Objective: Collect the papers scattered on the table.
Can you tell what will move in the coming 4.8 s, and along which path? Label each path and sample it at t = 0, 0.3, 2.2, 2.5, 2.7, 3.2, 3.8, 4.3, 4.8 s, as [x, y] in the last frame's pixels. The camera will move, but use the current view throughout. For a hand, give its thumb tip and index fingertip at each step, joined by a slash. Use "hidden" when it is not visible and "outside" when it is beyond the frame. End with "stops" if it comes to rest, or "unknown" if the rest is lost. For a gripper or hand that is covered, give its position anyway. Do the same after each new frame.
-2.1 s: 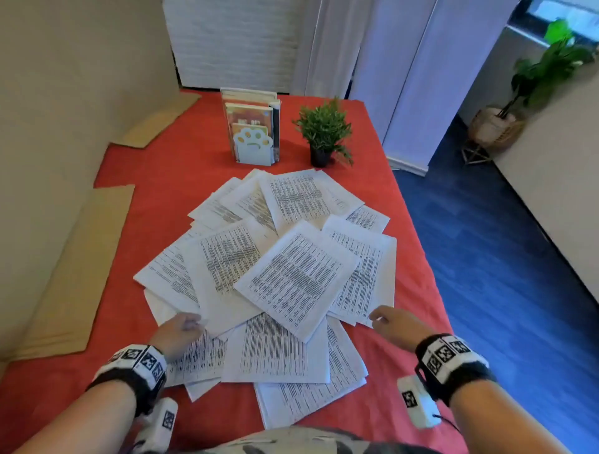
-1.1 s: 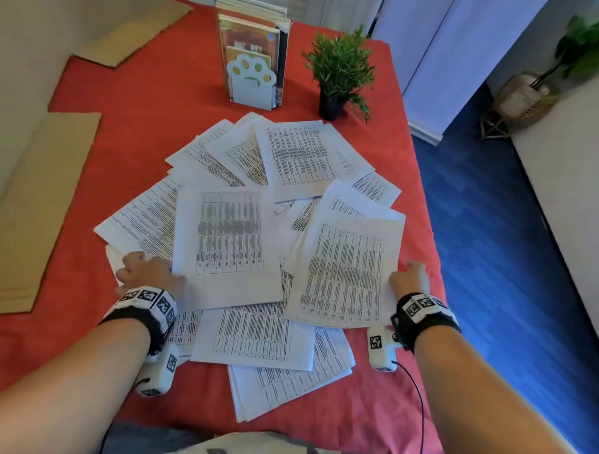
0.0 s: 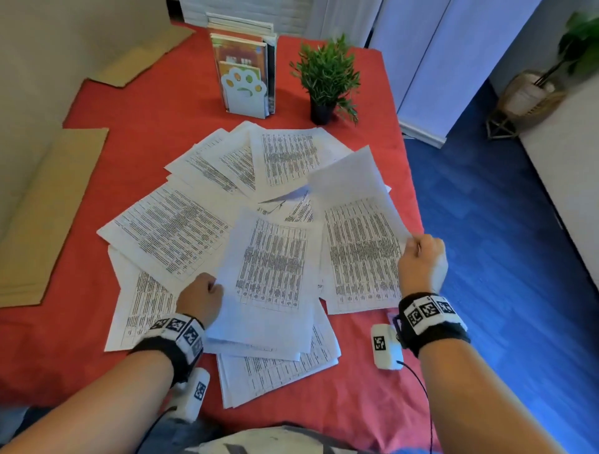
stack of printed papers: [269, 278] [232, 250] [176, 259] [197, 265] [195, 293] [161, 269] [143, 265] [206, 290] [201, 277]
printed paper sheets: [360, 243] [346, 219] [210, 202] [202, 265] hidden hidden hidden hidden hidden
printed paper sheet: [331, 248] [331, 248] [331, 248] [331, 248] [331, 248] [274, 275] [266, 294] [213, 236] [194, 276]
left hand: [214, 284]/[213, 288] [176, 265]/[176, 261] [126, 276]/[139, 267] [137, 297]/[150, 291] [164, 291]/[159, 288] [128, 280]/[124, 274] [111, 277]/[110, 273] [170, 277]/[173, 276] [162, 279]/[159, 276]
right hand: [417, 240]/[410, 244] [414, 214]/[405, 210] [291, 166]/[286, 172] [268, 249]/[268, 253] [250, 267]/[252, 259] [271, 334]/[278, 280] [311, 286]/[317, 279] [245, 283]/[226, 268] [298, 289]/[299, 270]

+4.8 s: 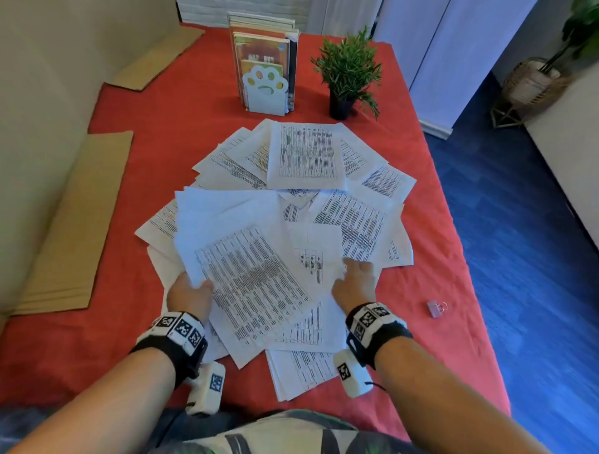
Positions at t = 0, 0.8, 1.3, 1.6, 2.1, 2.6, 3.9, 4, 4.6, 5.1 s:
stack of printed papers: [247, 273] [248, 250] [236, 279] [215, 276] [265, 255] [280, 244] [316, 283] [316, 276] [270, 251] [272, 247]
printed paper sheet: [354, 229] [351, 231] [362, 258] [363, 257] [363, 218] hidden hidden hidden hidden hidden
printed paper sheet: hidden hidden hidden hidden [164, 274] [164, 274] [199, 316] [184, 299] hidden hidden
left hand: [208, 277]/[203, 275] [205, 253]/[207, 262] [187, 282]/[176, 276] [170, 275]/[169, 278] [223, 261]/[223, 274] [234, 250]/[234, 243] [158, 305]/[158, 311] [139, 298]/[138, 300] [198, 261]/[203, 256] [230, 269]/[230, 246]
right hand: [341, 281]/[338, 263] [385, 248]/[387, 238] [401, 275]/[403, 269] [401, 265]/[399, 259] [387, 222]/[383, 223] [344, 226]/[337, 237] [355, 288]/[352, 281] [353, 283]/[351, 281] [315, 256]/[316, 255] [340, 220]/[340, 213]

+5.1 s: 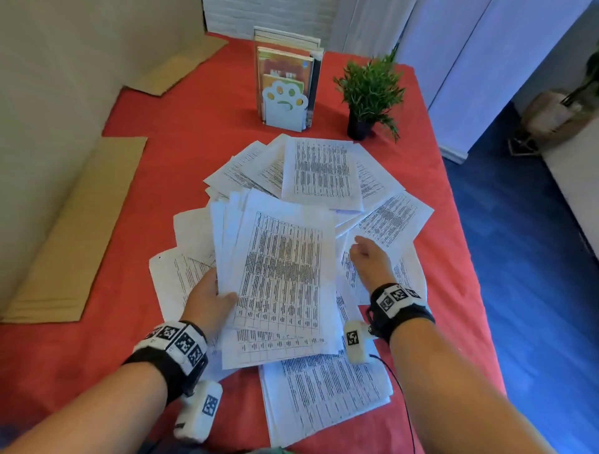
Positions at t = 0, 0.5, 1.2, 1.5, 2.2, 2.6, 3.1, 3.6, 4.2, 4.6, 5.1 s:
stack of printed papers: [279, 273] [251, 281] [220, 287] [229, 298] [265, 295] [306, 299] [323, 287] [328, 279] [330, 258] [317, 271] [327, 250]
printed paper sheets: [325, 384] [325, 384] [325, 384] [281, 384] [292, 300] hidden hidden hidden hidden hidden hidden
printed paper sheets: [322, 172] [322, 172] [322, 172] [322, 172] [322, 172] [322, 172] [322, 172] [322, 172] [246, 172] [246, 171] [223, 202]
left hand: [232, 294]/[234, 268] [199, 304]/[204, 281] [170, 322]/[168, 292] [181, 313]/[178, 301] [186, 309]/[187, 285] [174, 284]/[160, 269] [189, 312]/[190, 293] [227, 221]/[228, 212] [219, 225]/[180, 216] [226, 231]/[169, 210] [231, 246]/[211, 228]
right hand: [353, 250]/[353, 241] [380, 257]/[386, 237] [333, 260]/[339, 240] [314, 323]/[315, 316] [325, 281]/[334, 293] [344, 299]/[338, 282] [363, 298]/[359, 283] [370, 284]/[364, 274] [362, 265]/[357, 248] [353, 276]/[349, 260] [357, 267]/[353, 249]

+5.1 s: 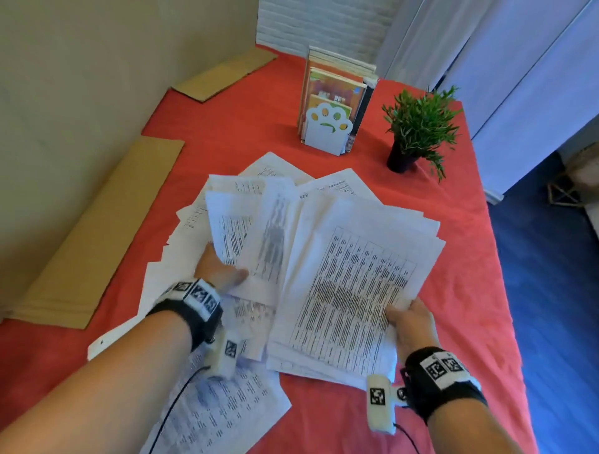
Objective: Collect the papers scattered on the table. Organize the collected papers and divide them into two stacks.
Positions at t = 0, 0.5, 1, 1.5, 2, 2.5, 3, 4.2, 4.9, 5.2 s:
stack of printed papers: [354, 292] [294, 343] [297, 341] [353, 261] [348, 306] [356, 303] [344, 317] [357, 290] [353, 294] [344, 291]
left hand: [252, 272]/[234, 248] [240, 350]/[215, 292] [246, 360]/[245, 334] [303, 303]/[303, 280] [293, 290]/[276, 248] [305, 211]/[299, 213] [325, 265]/[315, 236] [294, 204]/[290, 211] [297, 198]/[291, 180] [304, 249]/[270, 204]
right hand: [385, 317]/[384, 296] [354, 345]/[352, 340] [348, 348]/[353, 320] [405, 318]/[428, 292] [394, 337]/[410, 299] [421, 297]/[450, 241] [407, 290]/[409, 250] [379, 323]/[395, 292] [375, 321]/[381, 297] [375, 318]/[379, 293]

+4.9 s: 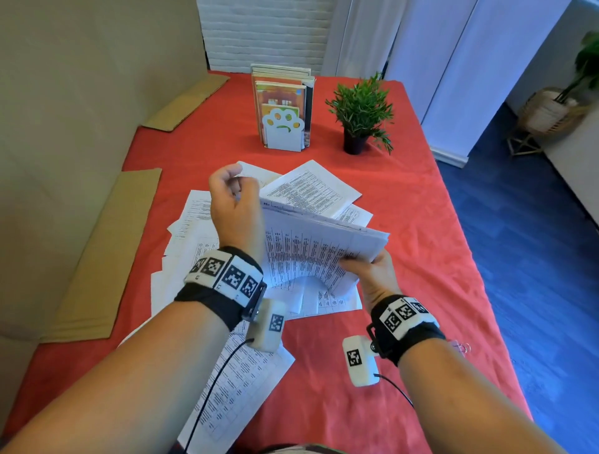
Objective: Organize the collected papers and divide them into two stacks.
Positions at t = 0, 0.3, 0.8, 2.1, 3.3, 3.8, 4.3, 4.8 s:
stack of printed papers: [314, 243] [307, 244] [315, 243] [309, 245] [312, 247] [316, 250] [317, 246] [320, 254]
left hand: [251, 179]/[243, 166] [264, 213]/[234, 190] [263, 176]/[247, 176] [271, 257]/[260, 248] [265, 238]/[249, 214] [277, 239]/[269, 222] [279, 245]/[270, 234] [286, 265]/[276, 244]
right hand: [340, 265]/[340, 246] [339, 263]/[340, 245] [339, 262]/[340, 245] [330, 265]/[331, 255] [333, 262]/[333, 249] [344, 259]/[341, 248] [343, 259]/[342, 246] [341, 267]/[342, 260]

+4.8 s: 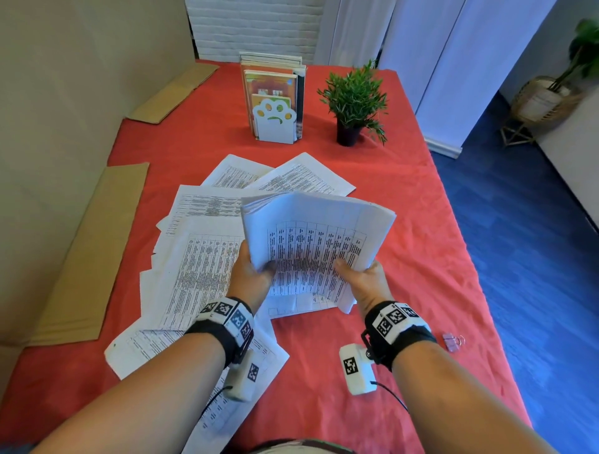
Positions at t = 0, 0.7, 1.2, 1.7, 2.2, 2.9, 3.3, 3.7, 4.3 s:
stack of printed papers: [314, 249] [326, 243] [415, 250] stops
printed paper sheet: [195, 271] [195, 271] [195, 271] [215, 275] [207, 297] [169, 293] [191, 275] [210, 272] [184, 261]
printed paper sheets: [304, 178] [304, 178] [304, 178] [304, 178] [304, 178] [285, 206] [271, 246] [293, 254] [329, 206]
left hand: [279, 262]/[268, 240] [299, 270]/[288, 257] [257, 285]/[242, 266] [186, 311]/[156, 290] [183, 334]/[169, 305] [155, 350]/[145, 351] [166, 301]/[165, 295] [196, 293]/[193, 304] [147, 308]/[154, 292]
right hand: [335, 263]/[336, 255] [372, 268]/[367, 270] [460, 272]/[463, 258] [320, 263]/[316, 252] [291, 228]/[295, 221] [330, 263]/[313, 241] [338, 284]/[316, 278] [334, 268]/[351, 246] [397, 234]/[388, 219]

